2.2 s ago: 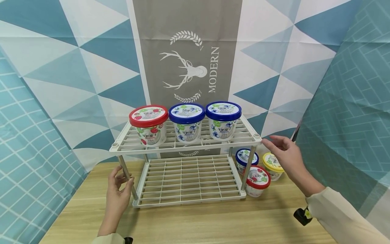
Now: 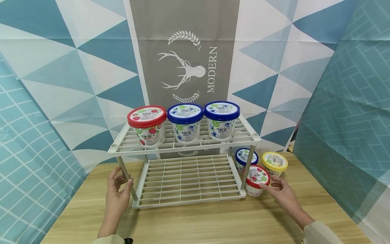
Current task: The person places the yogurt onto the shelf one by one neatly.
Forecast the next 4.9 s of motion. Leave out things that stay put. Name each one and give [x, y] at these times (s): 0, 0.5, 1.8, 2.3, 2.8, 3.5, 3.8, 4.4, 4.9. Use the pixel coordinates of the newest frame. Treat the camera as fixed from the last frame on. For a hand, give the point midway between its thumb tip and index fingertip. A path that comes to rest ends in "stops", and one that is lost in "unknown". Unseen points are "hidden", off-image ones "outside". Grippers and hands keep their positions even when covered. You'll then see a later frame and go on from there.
red-lidded yogurt cup: [257, 180] [257, 180] [256, 180] [257, 180] [258, 181] [262, 183] [263, 184] [262, 188] [261, 191]
right hand: [266, 182] [260, 185] [255, 181] [255, 181] [256, 182] [262, 185] [263, 186] [263, 191] [261, 194]

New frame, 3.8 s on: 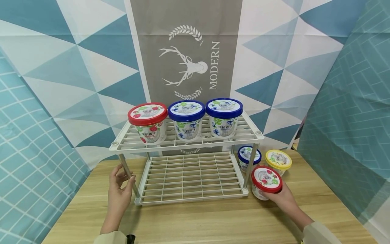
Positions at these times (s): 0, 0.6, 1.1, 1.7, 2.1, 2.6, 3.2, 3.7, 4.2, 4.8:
red-lidded yogurt cup: [266, 183] [265, 187] [263, 190] [262, 192] [259, 194] [252, 195] [244, 194] [236, 193] [230, 193] [223, 193]
right hand: [266, 185] [266, 190] [264, 192] [262, 194] [259, 196] [252, 198] [244, 196] [235, 196] [228, 197] [222, 196]

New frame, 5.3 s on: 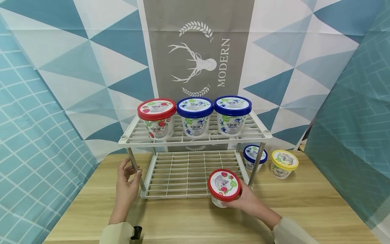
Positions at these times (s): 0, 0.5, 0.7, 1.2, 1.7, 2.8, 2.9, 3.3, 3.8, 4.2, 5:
red-lidded yogurt cup: [224, 188] [216, 186] [213, 185] [209, 182] [205, 181] [196, 179] [195, 180] [193, 179] [191, 177] [189, 175] [184, 175]
right hand: [222, 192] [214, 189] [211, 188] [206, 186] [202, 184] [194, 181] [193, 182] [191, 181] [188, 179] [186, 177] [181, 177]

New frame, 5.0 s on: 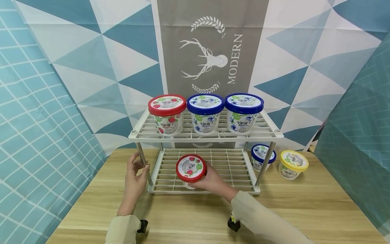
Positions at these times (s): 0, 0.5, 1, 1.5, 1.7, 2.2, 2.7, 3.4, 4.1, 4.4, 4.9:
red-lidded yogurt cup: [191, 171] [187, 171] [181, 173] [181, 171] [180, 171] [178, 171] [178, 171] [174, 171] stops
right hand: [188, 173] [183, 173] [178, 174] [177, 173] [177, 173] [175, 172] [173, 172] [170, 173] stops

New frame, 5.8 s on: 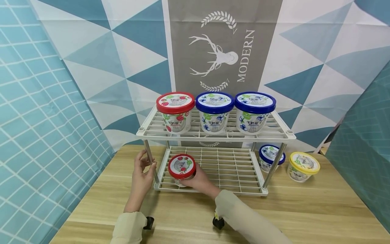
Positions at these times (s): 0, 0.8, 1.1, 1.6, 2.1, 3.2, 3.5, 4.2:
right hand: [179, 172] [177, 171] [177, 170] [180, 173] [180, 171] [181, 172] [181, 172] [192, 172]

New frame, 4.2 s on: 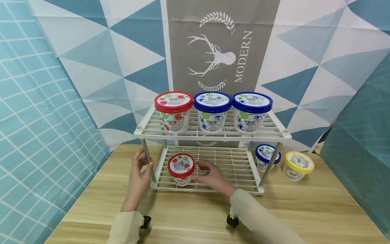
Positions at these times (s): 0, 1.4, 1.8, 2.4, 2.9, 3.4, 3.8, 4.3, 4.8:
right hand: [190, 171] [233, 175] [251, 176] [286, 179] [305, 179] [307, 174] [305, 172] [302, 170] [299, 170]

